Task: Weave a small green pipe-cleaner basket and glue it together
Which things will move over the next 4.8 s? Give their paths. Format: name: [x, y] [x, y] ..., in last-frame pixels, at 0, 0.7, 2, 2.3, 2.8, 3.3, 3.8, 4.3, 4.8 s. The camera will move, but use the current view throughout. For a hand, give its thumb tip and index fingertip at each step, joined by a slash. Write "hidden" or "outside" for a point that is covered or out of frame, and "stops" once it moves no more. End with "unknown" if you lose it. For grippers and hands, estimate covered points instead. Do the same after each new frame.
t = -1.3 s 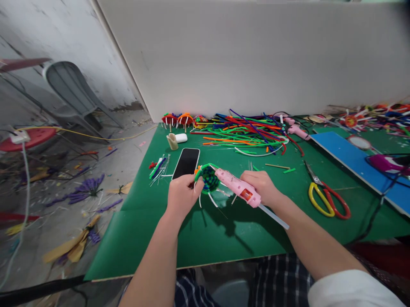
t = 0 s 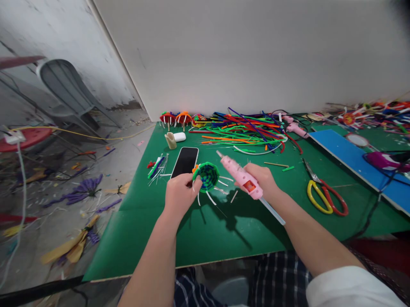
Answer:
green woven pipe-cleaner basket: [207, 177] [189, 165] [194, 165] [195, 167] [206, 173] [214, 182] stops
pink hot glue gun: [242, 177] [248, 169] [253, 169] stops
short white pipe-cleaner piece: hidden [223, 182] hidden hidden [237, 150] [219, 172] stops
left hand: [199, 177]/[192, 191] [185, 169]/[178, 184] [188, 170]/[179, 186] [189, 171]/[180, 187] [198, 175]/[192, 189] [207, 183]/[199, 193] stops
right hand: [238, 182]/[243, 179] [256, 179]/[253, 167] [228, 174]/[224, 175] [228, 169]/[225, 170] [233, 161]/[230, 158] [225, 172]/[221, 172] [224, 172]/[218, 168] [224, 172]/[221, 173] [224, 172]/[222, 173]

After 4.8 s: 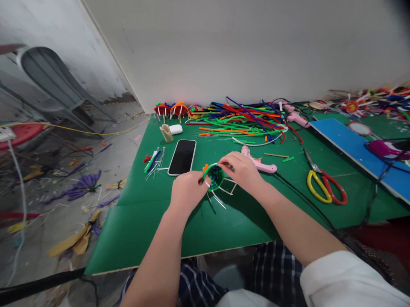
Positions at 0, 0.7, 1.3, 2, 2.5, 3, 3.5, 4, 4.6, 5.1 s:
short white pipe-cleaner piece: [215, 165] [214, 166] [215, 169] [217, 165] [218, 162] [217, 157] [216, 156] hidden hidden hidden
left hand: [207, 177]/[200, 189] [208, 177]/[201, 189] [208, 180]/[200, 191] [205, 182]/[197, 192] [202, 179]/[193, 188] [201, 176]/[191, 186] [202, 176]/[197, 188] [206, 181]/[201, 191] [206, 181]/[196, 189] [206, 183]/[195, 190]
right hand: [222, 164]/[220, 166] [219, 167]/[215, 164] [221, 169]/[219, 170] [220, 173]/[217, 164] [219, 175]/[215, 156] [227, 157]/[226, 156] [234, 149]/[229, 159] [219, 167]/[215, 168] [218, 171]/[214, 167] [220, 171]/[220, 173]

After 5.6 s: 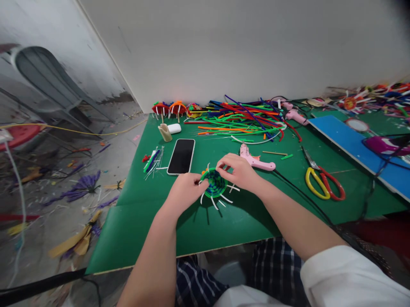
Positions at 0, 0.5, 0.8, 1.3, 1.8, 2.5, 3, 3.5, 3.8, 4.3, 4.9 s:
green woven pipe-cleaner basket: [215, 182] [215, 182] [214, 181] [215, 181] [216, 181] [219, 182] [220, 193] [219, 193] [219, 191] [218, 189] [202, 168]
left hand: [206, 181]/[196, 190] [206, 181]/[197, 191] [205, 179]/[195, 188] [206, 179]/[195, 188] [210, 182]/[197, 191] [207, 183]/[196, 192] [211, 189]/[197, 200] [212, 188]/[197, 194] [213, 190]/[198, 195] [210, 189]/[195, 196] [196, 172]/[187, 185]
right hand: [219, 170]/[219, 172] [219, 170]/[219, 172] [218, 165]/[215, 165] [217, 167]/[217, 169] [219, 167]/[218, 170] [219, 170]/[220, 172] [218, 181]/[218, 182] [217, 180]/[217, 181] [217, 179]/[217, 180] [216, 177]/[216, 178] [247, 168]/[249, 159]

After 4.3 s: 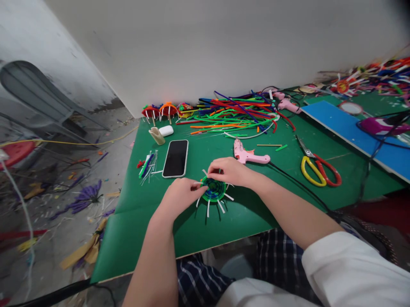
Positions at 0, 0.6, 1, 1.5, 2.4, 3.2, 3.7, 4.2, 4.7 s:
green woven pipe-cleaner basket: [213, 188] [195, 169] [190, 166] stops
pink hot glue gun: [244, 155] [241, 154] [240, 154] [255, 127] [216, 174] stops
left hand: [205, 188]/[191, 197] [190, 173]/[181, 187] [185, 170]/[176, 185] stops
right hand: [209, 176]/[211, 177] [242, 163]/[244, 154] [248, 160]/[247, 155] [243, 140]/[244, 140] [218, 179]/[222, 175] stops

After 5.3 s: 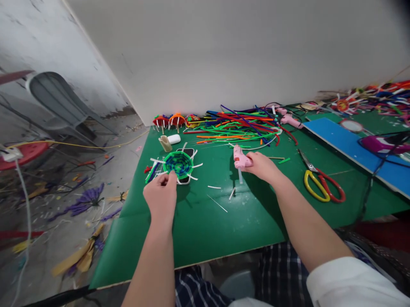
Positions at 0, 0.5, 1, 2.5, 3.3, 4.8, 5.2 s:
green woven pipe-cleaner basket: [178, 165] [179, 164] [182, 165] [185, 167] [195, 172] [219, 187] [219, 187]
short white pipe-cleaner piece: [232, 194] [232, 194] [232, 194] [227, 191] hidden hidden [228, 172]
left hand: [173, 173]/[170, 188] [175, 173]/[171, 188] [177, 174]/[172, 189] [180, 174]/[174, 190] [190, 178]/[184, 191] [211, 189]/[199, 199] [211, 189]/[200, 199]
right hand: [241, 168]/[246, 162] [246, 171]/[245, 161] [235, 187]/[233, 185] [238, 191]/[227, 190] [233, 167]/[228, 166] [225, 174]/[224, 172] [225, 174]/[224, 172]

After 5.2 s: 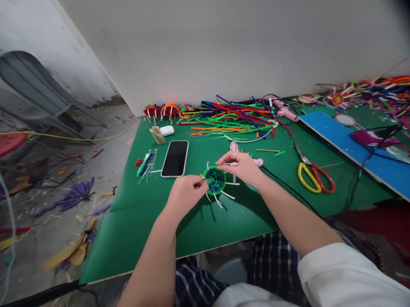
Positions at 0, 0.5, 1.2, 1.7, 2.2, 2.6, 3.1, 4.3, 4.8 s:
right hand: [220, 167]/[219, 165] [220, 169]/[221, 167] [222, 170]/[218, 162] [222, 171]/[218, 165] [223, 170]/[218, 165] [222, 170]/[218, 166] [222, 170]/[217, 167] [219, 174]/[211, 156] [224, 167]/[220, 164]

